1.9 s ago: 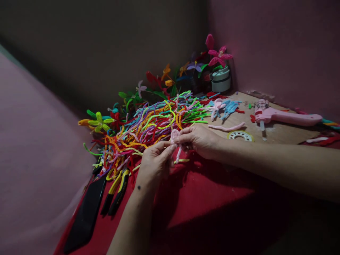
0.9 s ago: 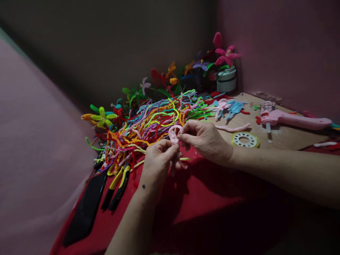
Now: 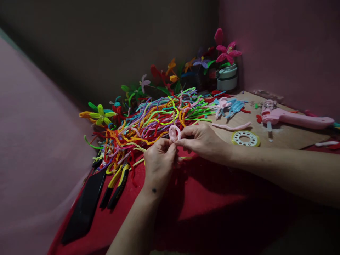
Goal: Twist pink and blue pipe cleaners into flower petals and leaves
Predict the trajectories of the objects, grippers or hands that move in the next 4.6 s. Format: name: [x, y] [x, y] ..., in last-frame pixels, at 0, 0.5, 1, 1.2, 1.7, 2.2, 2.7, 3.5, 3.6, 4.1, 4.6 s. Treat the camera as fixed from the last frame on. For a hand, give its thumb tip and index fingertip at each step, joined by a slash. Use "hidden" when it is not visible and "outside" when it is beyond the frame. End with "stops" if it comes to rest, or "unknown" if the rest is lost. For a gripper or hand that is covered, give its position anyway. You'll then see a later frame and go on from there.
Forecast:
pink pipe cleaner petal: [175, 135] [174, 134] [181, 138] [181, 140] [181, 141] [182, 140] [182, 140] [178, 141] [180, 142] [177, 141] [180, 142]
left hand: [178, 143]/[177, 146] [178, 142]/[177, 145] [182, 144]/[182, 146] [182, 142]/[178, 138] [173, 144]/[174, 148] [177, 141]/[171, 134] [186, 143]/[180, 139] [182, 146]/[179, 151] [182, 147]/[180, 153] [182, 143]/[178, 146] [180, 143]/[181, 144]
right hand: [177, 141]/[180, 148] [177, 137]/[183, 146] [177, 133]/[180, 138] [177, 131]/[180, 136] [177, 131]/[180, 136] [177, 132]/[181, 139] [181, 134]/[186, 140] [178, 132]/[179, 140] [178, 132]/[181, 139] [176, 133]/[177, 139] [177, 131]/[182, 137]

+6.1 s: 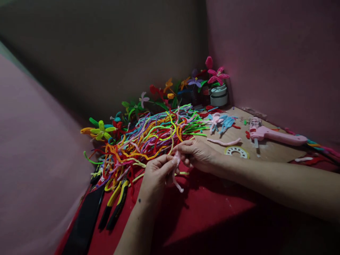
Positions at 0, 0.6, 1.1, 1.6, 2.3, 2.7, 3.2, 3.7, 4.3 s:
pink pipe cleaner petal: [177, 161] [177, 158] [179, 152] [179, 154] [178, 152] [175, 155] [174, 157] [175, 161] [175, 164]
left hand: [178, 160]/[179, 166] [180, 159]/[180, 163] [177, 160]/[176, 162] [173, 162]/[175, 162] [175, 157]/[175, 159] [177, 156]/[176, 161] [178, 160]/[176, 162] [173, 158]/[174, 156] [173, 157]/[173, 160]
right hand: [175, 148]/[175, 152] [176, 151]/[178, 157] [176, 151]/[181, 155] [177, 160]/[181, 160] [179, 160]/[178, 155] [176, 162]/[174, 155] [175, 162]/[183, 165] [175, 166]/[182, 168] [177, 170]/[185, 173]

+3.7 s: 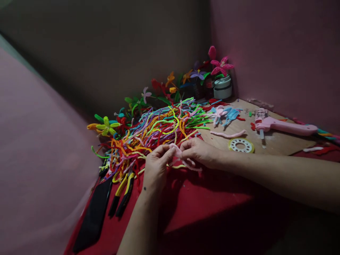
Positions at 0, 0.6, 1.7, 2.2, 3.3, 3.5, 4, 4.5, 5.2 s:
pink pipe cleaner petal: [177, 153] [178, 155] [181, 150] [180, 146] [185, 137] [187, 134] [187, 135] [188, 134] [183, 140]
left hand: [176, 149]/[176, 149] [175, 149]/[176, 152] [179, 154]/[179, 158] [174, 151]/[175, 153] [192, 150]/[190, 156] [190, 153]/[191, 152] [194, 156]/[189, 160] [194, 161]/[192, 159] [186, 151]/[187, 155]
right hand: [178, 157]/[184, 159] [180, 161]/[188, 164] [176, 152]/[187, 157] [176, 149]/[186, 155] [180, 139]/[185, 145] [181, 133]/[186, 141] [182, 135]/[187, 141] [183, 132]/[187, 139] [179, 142]/[184, 147]

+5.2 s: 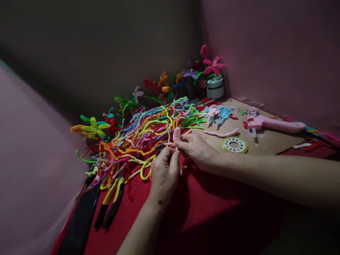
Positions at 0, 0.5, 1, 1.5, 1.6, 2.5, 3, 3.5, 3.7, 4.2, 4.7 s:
pink pipe cleaner petal: [176, 140] [180, 136] [170, 150] [169, 151] [170, 151] [172, 161] [171, 163] [169, 160] [169, 157] [169, 158] [171, 149]
left hand: [180, 152]/[181, 156] [188, 160]/[183, 163] [171, 150]/[170, 151] [170, 152]/[169, 155] [171, 152]/[171, 156] [166, 152]/[165, 151] [166, 152]/[167, 159] [170, 153]/[170, 159] [170, 154]/[170, 158] [160, 145]/[164, 149] [173, 153]/[170, 157]
right hand: [171, 142]/[177, 148] [175, 135]/[181, 144] [171, 157]/[178, 158] [171, 158]/[178, 161] [172, 157]/[180, 160] [173, 166]/[179, 168] [169, 167]/[181, 169] [173, 166]/[181, 169] [174, 165]/[180, 169] [170, 163]/[179, 166] [173, 151]/[178, 156]

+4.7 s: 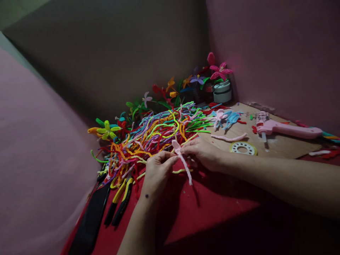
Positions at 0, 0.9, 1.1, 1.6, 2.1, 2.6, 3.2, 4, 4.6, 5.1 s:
pink pipe cleaner petal: [178, 152] [179, 155] [180, 156] [184, 149] [182, 145] [181, 144] [182, 144] [181, 149] [181, 149] [179, 151]
scissors with red and yellow handles: hidden hidden [150, 173] [150, 173] [161, 166] [155, 173] [172, 171] [174, 173] [159, 166] [150, 170]
left hand: [180, 156]/[177, 160] [181, 157]/[180, 159] [182, 157]/[181, 158] [157, 162]/[155, 164] [152, 176]/[156, 164] [153, 183]/[155, 174] [167, 181]/[169, 165] [169, 179]/[170, 175] [158, 169]/[154, 166] [182, 145]/[181, 149]
right hand: [180, 154]/[185, 159] [184, 162]/[186, 163] [184, 161]/[188, 162] [180, 153]/[187, 156] [181, 149]/[185, 152] [182, 148]/[183, 149] [184, 151]/[186, 146] [185, 157]/[185, 151] [180, 153]/[183, 152] [180, 155]/[187, 160]

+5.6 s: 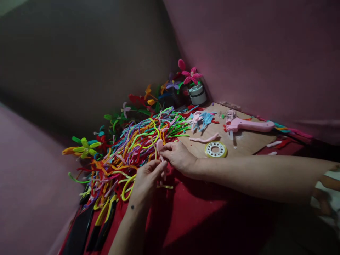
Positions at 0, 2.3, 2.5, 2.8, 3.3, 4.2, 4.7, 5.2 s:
pink pipe cleaner petal: [160, 150] [208, 133] stops
right hand: [160, 153]/[163, 160] [166, 178]/[163, 182] [167, 178]/[164, 182] [166, 180]/[164, 185] stops

